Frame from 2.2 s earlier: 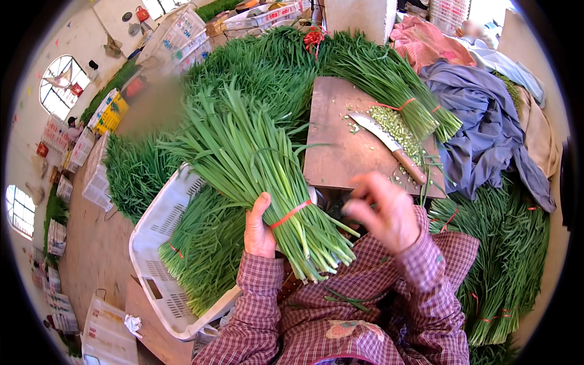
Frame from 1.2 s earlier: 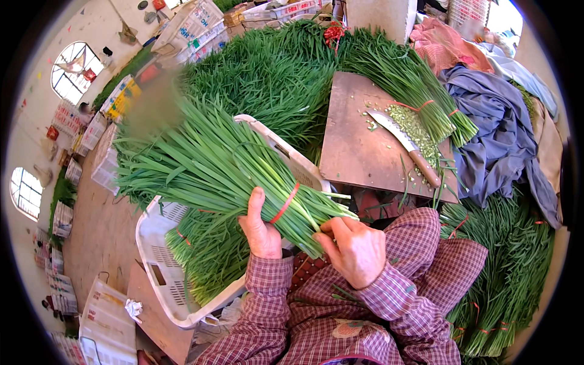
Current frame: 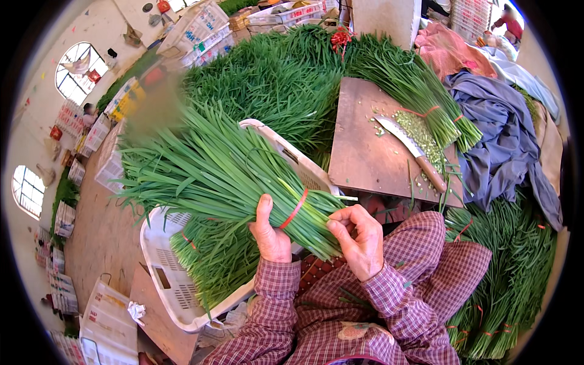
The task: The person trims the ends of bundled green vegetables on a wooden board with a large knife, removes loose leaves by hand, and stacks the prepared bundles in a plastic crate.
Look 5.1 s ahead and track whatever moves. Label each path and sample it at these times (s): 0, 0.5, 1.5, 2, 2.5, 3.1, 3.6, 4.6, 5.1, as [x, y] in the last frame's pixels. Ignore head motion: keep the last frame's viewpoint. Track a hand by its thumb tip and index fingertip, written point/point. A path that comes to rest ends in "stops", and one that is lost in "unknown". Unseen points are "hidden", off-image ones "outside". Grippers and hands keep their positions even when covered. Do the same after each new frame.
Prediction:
chive bundle with red band: [254, 184] [247, 190] [276, 178] [275, 181] [294, 184] [312, 185] [316, 190] [322, 194] [308, 206]
left hand: [263, 197]/[255, 184] [249, 199]/[255, 185] [276, 202]/[287, 186] [261, 224]/[275, 200] [282, 230]/[291, 206] [313, 234]/[310, 204] [322, 238]/[318, 209] [316, 244]/[311, 212] [294, 229]/[292, 212]
right hand: [331, 224]/[336, 223] [404, 215]/[392, 204] [350, 203]/[346, 204] [359, 165]/[356, 158] [349, 169]/[351, 167] [345, 171]/[344, 157] [351, 161]/[356, 159] [384, 173]/[384, 163] [354, 212]/[355, 198]

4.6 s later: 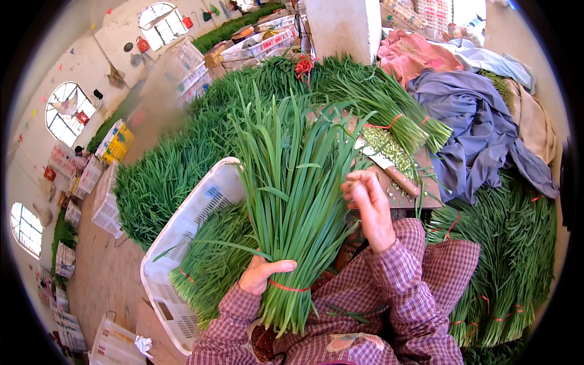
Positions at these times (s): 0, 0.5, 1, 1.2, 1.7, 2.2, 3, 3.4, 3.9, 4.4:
chive bundle with red band: [292, 219] [283, 232] [288, 229] [288, 232] [293, 230] [304, 237] [299, 221] [294, 220] [308, 181] [302, 214]
left hand: [291, 265]/[286, 236] [271, 254]/[270, 239] [280, 262]/[274, 240] [280, 264]/[274, 241] [284, 273]/[278, 248] [295, 281]/[290, 255] [285, 217]/[299, 216] [260, 184]/[296, 190] [304, 211]/[288, 128] [315, 234]/[303, 178]
right hand: [338, 192]/[339, 183] [322, 231]/[321, 219] [326, 172]/[333, 164] [320, 175]/[326, 171] [359, 136]/[360, 132] [335, 141]/[339, 149] [353, 225]/[346, 168] [317, 218]/[312, 157] [314, 166]/[318, 125] [310, 219]/[314, 154]

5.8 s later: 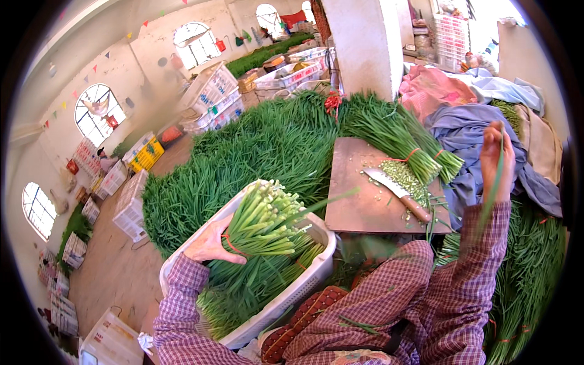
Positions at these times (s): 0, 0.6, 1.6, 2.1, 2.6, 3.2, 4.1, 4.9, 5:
chive bundle with red band: [255, 239] [272, 260] [284, 271] [269, 258] [276, 255] [283, 260] stops
left hand: [248, 264]/[251, 213] [270, 278]/[276, 233] [280, 289]/[291, 248] [260, 276]/[272, 241] [271, 266]/[284, 236] [281, 270]/[292, 243] [285, 269]/[294, 242] [284, 274]/[292, 242] [288, 273]/[295, 242]
right hand: [502, 128]/[495, 119] [348, 239]/[343, 230] [333, 235]/[337, 231] [441, 217]/[442, 215] [336, 230]/[339, 227] [334, 232]/[338, 227] [335, 230]/[337, 227] [426, 188]/[421, 192] [448, 186]/[445, 189]

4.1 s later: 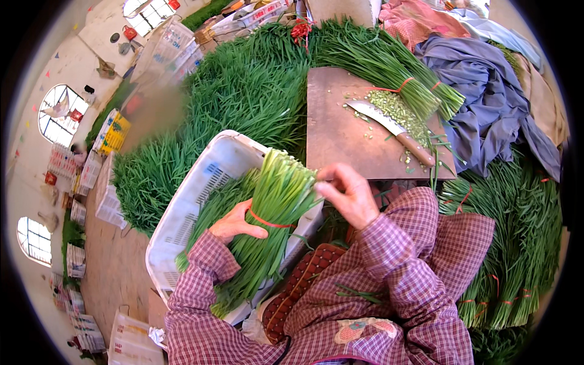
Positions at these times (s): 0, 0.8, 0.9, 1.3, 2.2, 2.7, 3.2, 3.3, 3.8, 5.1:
chive bundle with red band: [267, 226] [264, 229] [266, 227] [255, 225] [225, 211] [239, 213] hidden hidden hidden hidden
left hand: [266, 239]/[273, 201] [267, 244]/[271, 201] [271, 242]/[274, 200] [255, 237]/[256, 193] [232, 212]/[229, 189] [245, 216]/[246, 199] [231, 220]/[227, 200] [233, 219]/[226, 199] [246, 185]/[233, 166] [447, 132]/[469, 125]
right hand: [321, 184]/[323, 179] [432, 127]/[425, 132] [459, 128]/[455, 130] [343, 197]/[344, 162] [375, 200]/[375, 189] [462, 192]/[460, 186] [462, 257]/[466, 253] [456, 256]/[462, 249] [463, 194]/[471, 182] [484, 142]/[479, 137]

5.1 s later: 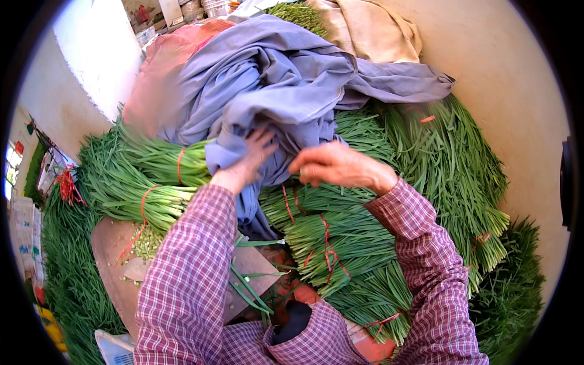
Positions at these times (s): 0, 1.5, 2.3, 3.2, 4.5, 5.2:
chive bundle with long-tailed red tie: [328, 196] [454, 170] hidden [129, 341] [130, 331] [129, 322]
large knife with wooden handle: [137, 271] [137, 271] hidden [180, 242] [172, 298] [154, 274]
left hand: [258, 179]/[280, 146] [248, 137]/[255, 116] unknown
right hand: [304, 174]/[294, 168] [472, 182]/[469, 136] unknown

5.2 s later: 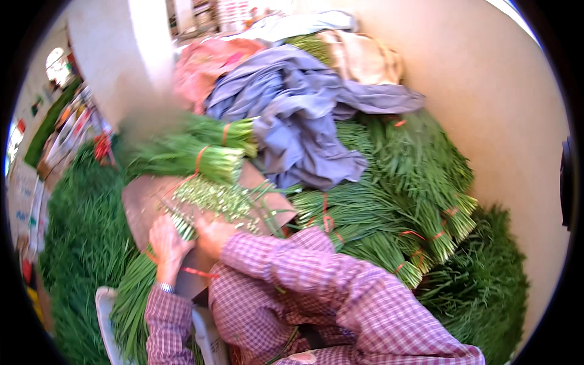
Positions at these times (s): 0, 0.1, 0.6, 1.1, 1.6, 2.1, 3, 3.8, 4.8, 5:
chive bundle with long-tailed red tie: [146, 272] [146, 265] [142, 277] [138, 298] [141, 301] [135, 319] [144, 339] [147, 327] [153, 325] [153, 325]
large knife with wooden handle: [187, 222] [184, 216] [191, 218] [218, 211] [213, 216] stops
left hand: [187, 242]/[170, 222] [187, 239]/[170, 220] [194, 233]/[178, 219] [219, 271]/[177, 242] [220, 308]/[213, 293] [165, 314]/[166, 288] [173, 341]/[171, 314] [191, 349]/[173, 321] [198, 352]/[178, 323] [198, 353]/[178, 323]
right hand: [200, 234]/[202, 225] [198, 230]/[200, 224] [200, 226]/[202, 221] [233, 225]/[221, 198] [187, 265]/[143, 252] [194, 305]/[150, 275] [181, 341]/[170, 335] [155, 314]/[158, 313] [172, 320]/[164, 312] [174, 317]/[164, 307]

